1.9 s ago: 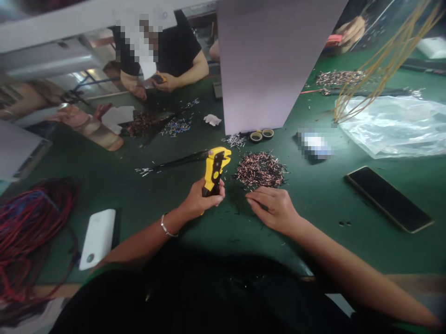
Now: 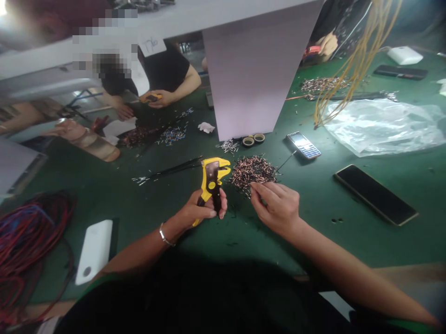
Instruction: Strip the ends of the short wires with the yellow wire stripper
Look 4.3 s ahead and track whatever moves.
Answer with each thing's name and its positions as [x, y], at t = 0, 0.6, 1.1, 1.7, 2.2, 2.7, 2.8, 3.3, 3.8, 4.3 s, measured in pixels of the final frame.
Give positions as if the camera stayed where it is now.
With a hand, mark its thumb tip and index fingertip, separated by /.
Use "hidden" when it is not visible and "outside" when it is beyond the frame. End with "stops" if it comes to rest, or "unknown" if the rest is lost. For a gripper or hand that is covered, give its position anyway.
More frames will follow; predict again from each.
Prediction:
yellow and black wire stripper: [212, 183] [214, 186] [217, 188] [216, 187] [210, 183] [218, 190] stops
short black wires: [251, 186] [240, 190] [238, 192] [235, 196] [236, 187] [244, 181] stops
left hand: [216, 216]/[224, 198] [218, 219]/[225, 200] [222, 220]/[227, 203] [226, 212]/[220, 206] [220, 210]/[220, 203] [213, 224]/[227, 211] [212, 225]/[227, 212] [214, 224]/[226, 214] [220, 225]/[222, 218] [217, 225]/[220, 217]
right hand: [255, 190]/[249, 189] [244, 197]/[238, 199] [239, 201]/[234, 198] [236, 203]/[234, 204] [247, 195]/[238, 193] [253, 185]/[243, 182] stops

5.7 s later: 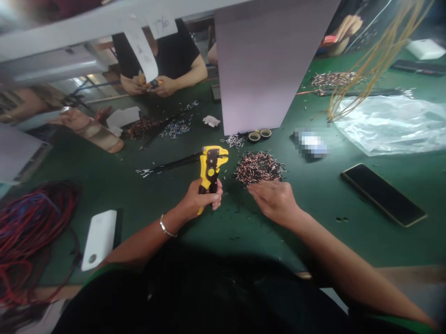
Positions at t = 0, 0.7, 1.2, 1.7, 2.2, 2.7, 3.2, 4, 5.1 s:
yellow and black wire stripper: [210, 171] [217, 176] [221, 180] [225, 184] [225, 187] [220, 181] [224, 183] [224, 187] [212, 171]
short black wires: hidden hidden [256, 185] [249, 190] [245, 194] [242, 192] [253, 177] [252, 178] [252, 182]
left hand: [222, 197]/[220, 188] [223, 207]/[229, 191] [227, 211]/[232, 195] [231, 214]/[233, 199] [233, 211]/[229, 202] [230, 206]/[225, 201] [219, 215]/[232, 204] [225, 218]/[230, 213] [217, 202]/[223, 190]
right hand: [254, 189]/[245, 191] [265, 183]/[256, 184] [260, 189]/[254, 192] [251, 197]/[249, 204] [247, 200]/[247, 209] [248, 199]/[242, 198] [261, 183]/[252, 180] [260, 184]/[249, 180] [257, 186]/[248, 185]

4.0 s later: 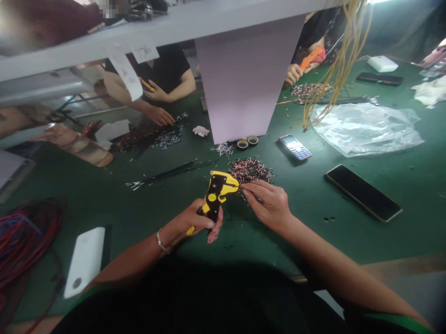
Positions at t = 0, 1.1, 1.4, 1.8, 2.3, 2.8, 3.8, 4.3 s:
yellow and black wire stripper: [214, 196] [202, 181] [201, 179] [201, 181] [199, 179] [195, 178] [216, 194] [219, 198]
short black wires: [240, 186] [241, 190] [230, 201] [225, 206] hidden hidden hidden hidden
short black wires: hidden hidden hidden hidden hidden hidden [240, 196] [234, 203]
left hand: [216, 227]/[221, 221] [207, 212]/[213, 199] [214, 205]/[213, 194] [214, 205]/[213, 197] [213, 204]/[210, 196] [210, 204]/[208, 194] [221, 224]/[228, 208] [225, 224]/[227, 213]
right hand: [248, 191]/[238, 188] [246, 193]/[237, 192] [235, 207]/[229, 207] [232, 212]/[225, 212] [237, 204]/[228, 204] [247, 194]/[239, 195] [244, 197]/[241, 203] [237, 206]/[238, 215]

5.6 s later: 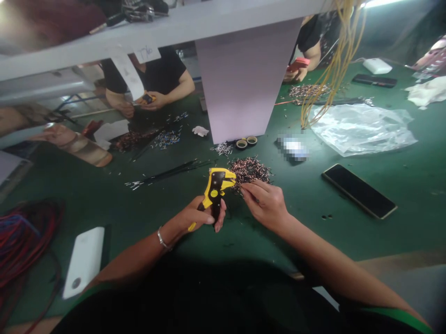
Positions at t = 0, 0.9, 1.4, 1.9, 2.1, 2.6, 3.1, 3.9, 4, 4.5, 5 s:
yellow and black wire stripper: [215, 191] [214, 195] [214, 193] [202, 181] [201, 178] [205, 180] [202, 180] [207, 185] [205, 185] [212, 189] [220, 196]
short black wires: [238, 184] [239, 185] [240, 184] [238, 184] [234, 191] [224, 201] hidden hidden hidden hidden hidden
left hand: [212, 223]/[224, 209] [217, 225]/[222, 220] [218, 225]/[218, 219] [210, 211]/[216, 200] [213, 202]/[212, 192] [216, 203]/[213, 195] [214, 205]/[212, 195] [210, 215]/[220, 198] [209, 216]/[220, 198] [213, 221]/[225, 201] [220, 226]/[229, 209]
right hand: [246, 189]/[238, 188] [246, 189]/[235, 187] [246, 188]/[238, 188] [244, 190]/[235, 187] [239, 197]/[231, 196] [230, 207]/[224, 206] [234, 204]/[228, 205] [245, 190]/[237, 186] [244, 191]/[236, 187] [242, 194]/[238, 199] [236, 200]/[236, 208]

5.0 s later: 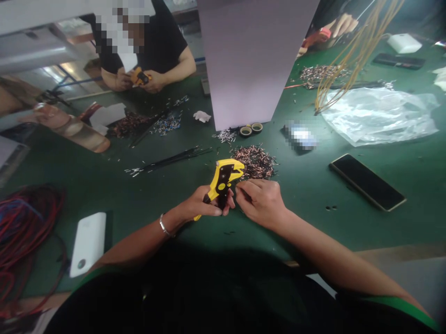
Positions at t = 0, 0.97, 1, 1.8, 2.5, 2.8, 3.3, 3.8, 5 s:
yellow and black wire stripper: [222, 184] [221, 185] [223, 185] [217, 179] [217, 182] [216, 182] [217, 181] [214, 179] [206, 169]
short black wires: [237, 186] [233, 190] [234, 190] [240, 172] [240, 173] [239, 172] [242, 172] [241, 171] hidden
left hand: [222, 215]/[231, 197] [229, 209]/[225, 202] [229, 209]/[224, 202] [214, 210]/[226, 196] [211, 213]/[227, 204] [212, 212]/[226, 205] [216, 211]/[223, 205] [217, 210]/[217, 204] [218, 193]/[215, 184]
right hand: [239, 189]/[239, 197] [237, 192]/[240, 203] [238, 192]/[239, 203] [249, 178]/[240, 176] [249, 178]/[237, 175] [249, 178]/[238, 175] [249, 176]/[239, 173] [249, 175]/[238, 173] [234, 197]/[227, 199]

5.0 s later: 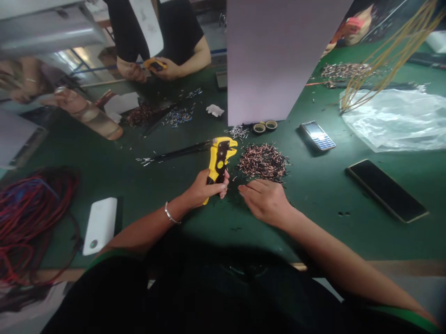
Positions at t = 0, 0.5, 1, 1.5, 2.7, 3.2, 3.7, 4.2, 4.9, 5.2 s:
yellow and black wire stripper: [219, 162] [212, 156] [224, 168] [232, 177] [232, 181] [231, 180] [231, 180] [234, 179] [229, 177] [230, 178]
short black wires: hidden hidden [252, 174] [248, 175] [247, 184] [246, 186] [245, 187] [245, 185] [254, 169] [255, 171]
left hand: [229, 187]/[227, 178] [223, 185]/[223, 175] [225, 199]/[235, 184] [231, 209]/[240, 193] [231, 211]/[240, 200] [235, 208]/[237, 202] [236, 205]/[234, 202] [236, 202]/[232, 198] [223, 208]/[237, 199] [224, 209]/[238, 201]
right hand: [244, 193]/[237, 194] [255, 182]/[247, 183] [258, 179]/[250, 178] [256, 183]/[246, 178] [247, 193]/[244, 191] [248, 193]/[244, 199] [247, 194]/[244, 204] [246, 193]/[239, 191] [260, 174]/[255, 173] [259, 175]/[256, 177]

